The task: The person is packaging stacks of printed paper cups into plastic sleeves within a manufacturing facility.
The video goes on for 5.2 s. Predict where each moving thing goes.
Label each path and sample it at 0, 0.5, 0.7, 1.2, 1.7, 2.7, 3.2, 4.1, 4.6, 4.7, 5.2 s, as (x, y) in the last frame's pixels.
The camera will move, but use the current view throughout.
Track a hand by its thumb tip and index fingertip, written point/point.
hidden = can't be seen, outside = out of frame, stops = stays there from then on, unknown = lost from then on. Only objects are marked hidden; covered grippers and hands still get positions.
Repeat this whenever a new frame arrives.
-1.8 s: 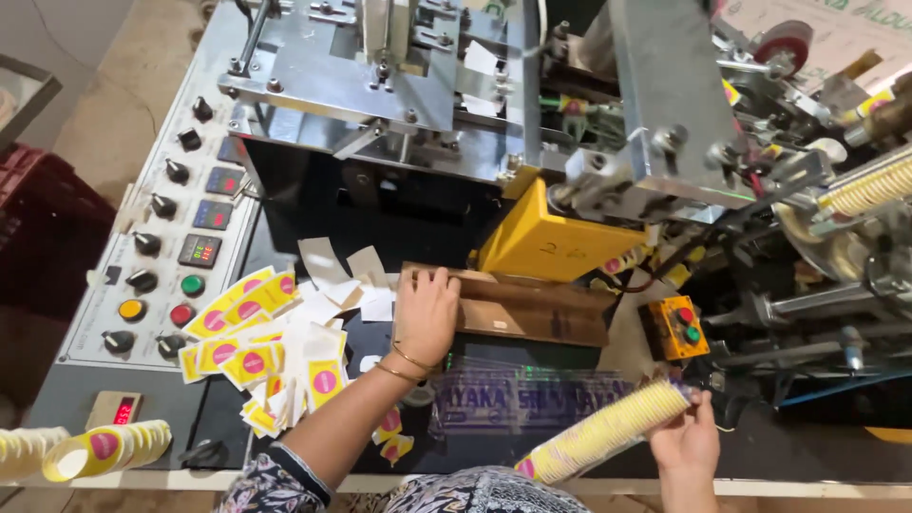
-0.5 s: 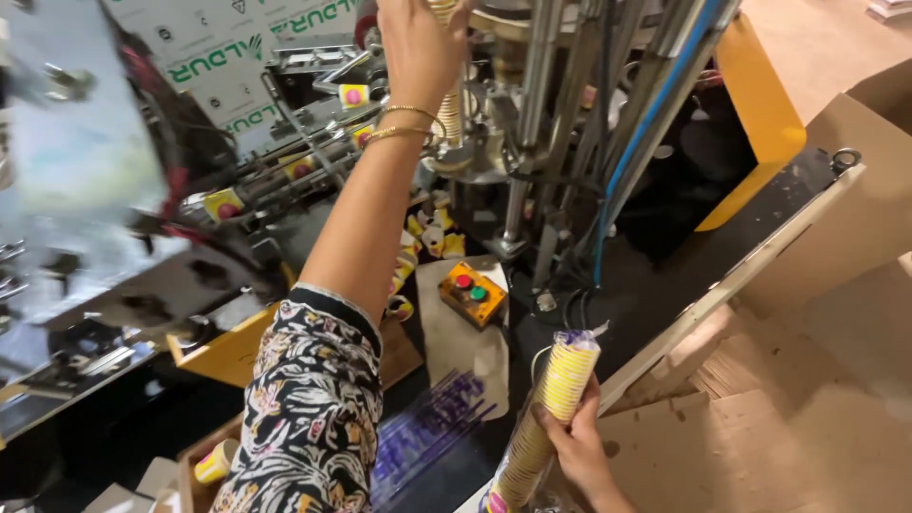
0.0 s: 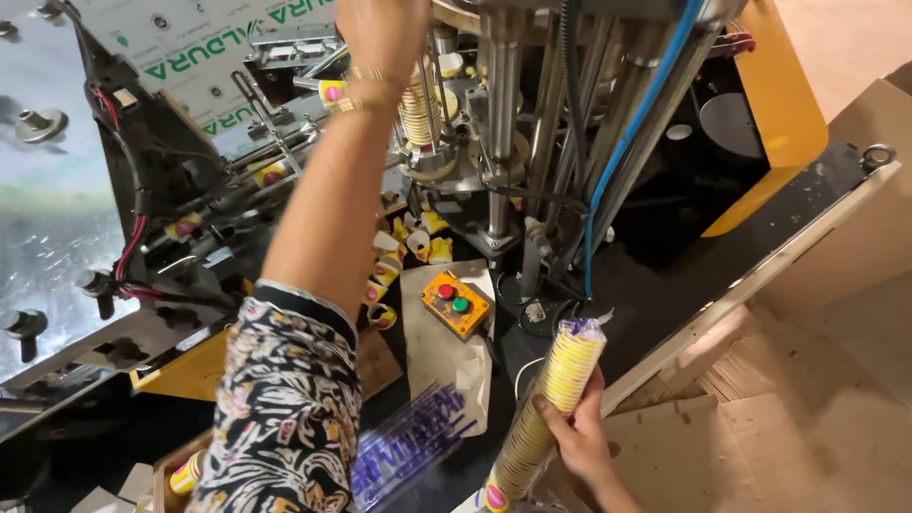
long stack of yellow cups in a plastic sleeve: (544, 416) (564, 414) (547, 421) (458, 496) outside outside outside (401, 498) (403, 488) (391, 496) (381, 499)
stack of yellow paper cups: (422, 86) (424, 129) (398, 380) (277, 450) (254, 463) (231, 489) stops
left hand: outside (437, 163)/(450, 123) (376, 410)/(416, 374) (286, 460)/(319, 429) (282, 483)/(285, 431) outside outside outside outside outside outside
right hand: (541, 400)/(581, 354) (558, 408)/(590, 358) (545, 401)/(560, 361) (458, 468)/(467, 435) outside outside outside outside outside/(422, 498) outside/(404, 496) outside/(386, 500)

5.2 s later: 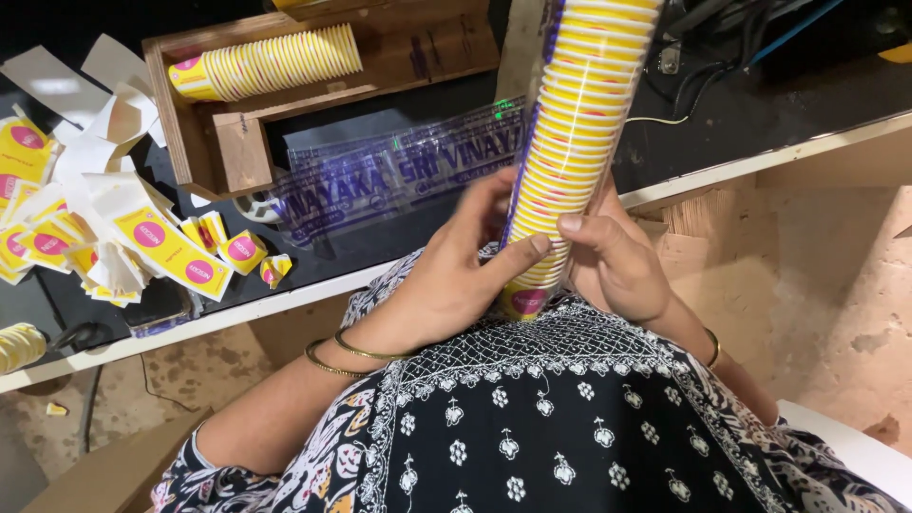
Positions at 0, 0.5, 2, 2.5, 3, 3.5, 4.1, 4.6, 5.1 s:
long stack of yellow cups in a plastic sleeve: (577, 143) (584, 137) (522, 126) (549, 108) (585, 115) (591, 115) (607, 115) (606, 131) (587, 152)
left hand: (540, 243)/(519, 162) (552, 213)/(539, 126) (521, 183)/(530, 149) (535, 180)/(541, 148) (564, 204)/(569, 157) (561, 178)/(539, 92) (581, 177)/(571, 130) (586, 183)/(549, 111) (518, 172)/(505, 118)
right hand: (569, 222)/(549, 153) (571, 232)/(562, 143) (577, 141)/(549, 112) (596, 140)/(565, 106) (594, 187)/(556, 109) (587, 184)/(544, 138) (615, 186)/(599, 97) (629, 156)/(584, 96) (616, 163)/(567, 108)

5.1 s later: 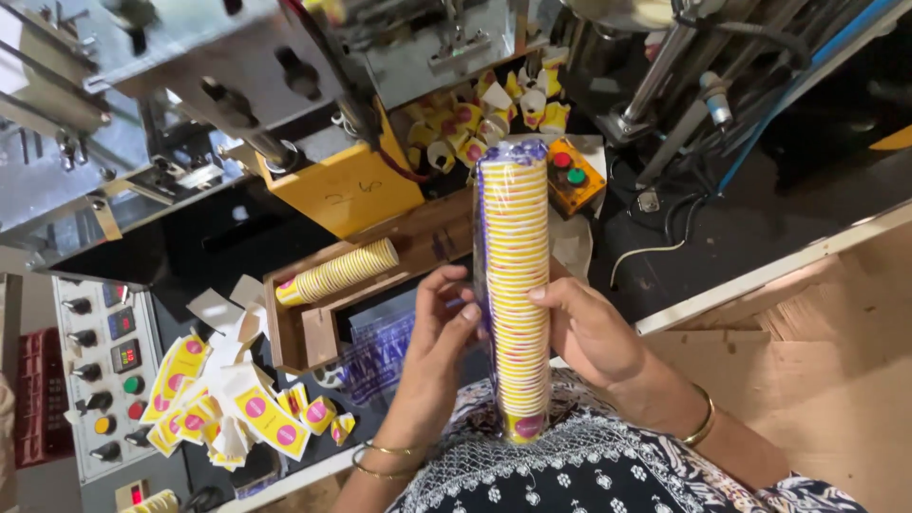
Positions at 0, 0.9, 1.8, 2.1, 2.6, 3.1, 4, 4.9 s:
long stack of yellow cups in a plastic sleeve: (516, 288) (510, 276) (505, 275) (496, 277) (482, 287) (487, 286) (487, 292) (478, 298)
left hand: (471, 312)/(461, 275) (494, 279)/(499, 242) (475, 278)/(438, 210) (471, 261)/(471, 217) (454, 252)/(468, 211) (456, 256)/(477, 211) (442, 254)/(404, 176) (451, 232)/(453, 184)
right hand: (534, 293)/(496, 260) (532, 286)/(495, 253) (531, 253)/(488, 221) (517, 262)/(478, 225) (499, 259)/(483, 207) (529, 232)/(485, 194) (512, 222)/(459, 199) (512, 225)/(467, 160)

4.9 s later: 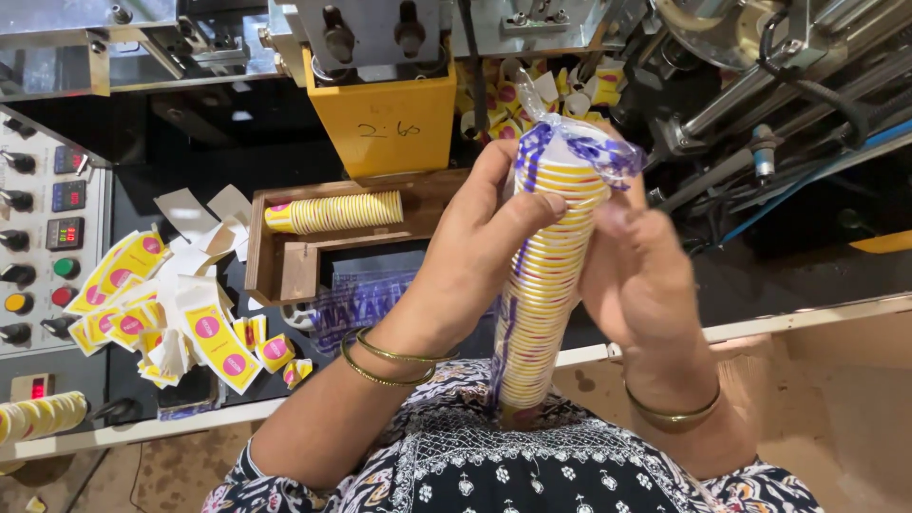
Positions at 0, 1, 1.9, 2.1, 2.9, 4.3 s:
long stack of yellow cups in a plastic sleeve: (547, 271) outside hidden hidden hidden hidden
left hand: (552, 196)/(553, 155) (133, 491)/(150, 474) (295, 367)/(295, 361) unknown
right hand: (614, 207)/(577, 135) (464, 264)/(441, 239) (403, 344)/(390, 319) (555, 293)/(548, 263) (576, 372)/(576, 351) (650, 348)/(642, 327)

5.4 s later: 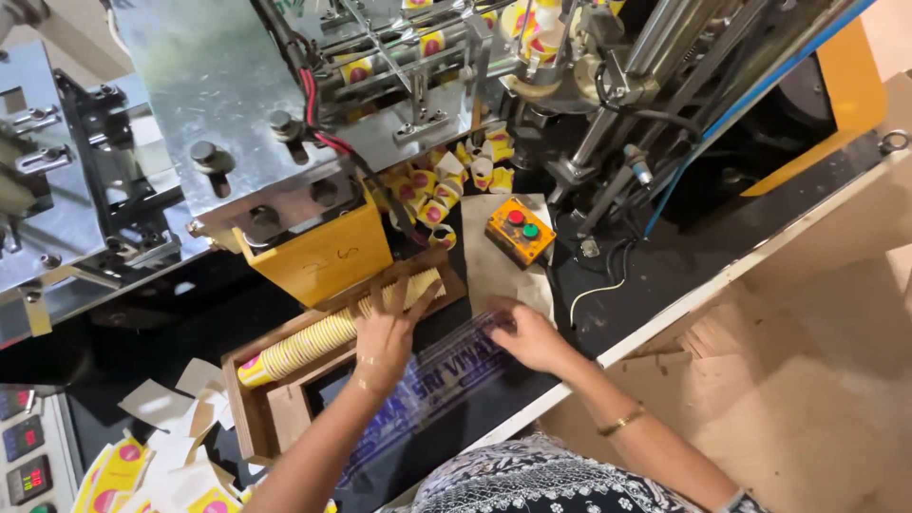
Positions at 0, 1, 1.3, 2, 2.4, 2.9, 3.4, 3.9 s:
stack of yellow paper cups: (302, 348) (320, 360) (328, 345) (327, 342) (326, 347) (335, 343) stops
short stack of yellow paper cups: hidden hidden hidden hidden hidden (457, 331) (404, 363) (404, 363)
clear plastic sleeve with purple print: (442, 378) (442, 378) (442, 378) (442, 378) (442, 378) (442, 378) (437, 383) (439, 402)
left hand: (404, 317)/(437, 283) (377, 415)/(368, 390) (378, 411)/(369, 386) (408, 317)/(386, 287) (408, 320)/(388, 291) (376, 365)/(362, 351) (391, 425)/(390, 422) (363, 451)/(366, 445)
right hand: (491, 333)/(488, 306) (425, 314)/(413, 285) (429, 305)/(413, 277) (416, 312)/(398, 281) (419, 314)/(401, 284) (460, 347)/(453, 310) (449, 367)/(443, 349) (496, 354)/(486, 346)

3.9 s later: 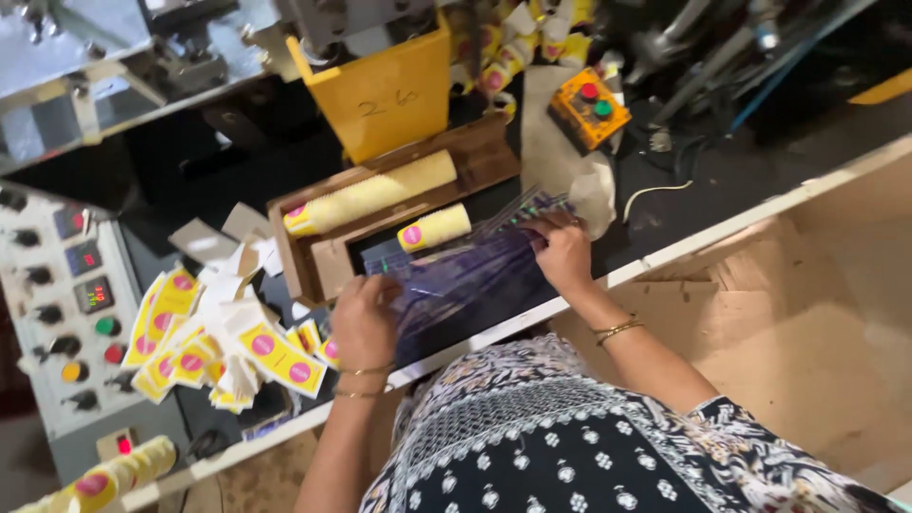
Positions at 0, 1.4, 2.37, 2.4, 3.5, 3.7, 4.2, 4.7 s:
clear plastic sleeve with purple print: (463, 274) (485, 257) stops
left hand: (388, 296)/(391, 290) (471, 309)/(471, 280) (453, 311)/(454, 305) stops
right hand: (531, 236)/(524, 225) (559, 120)/(565, 75) outside outside outside outside outside outside

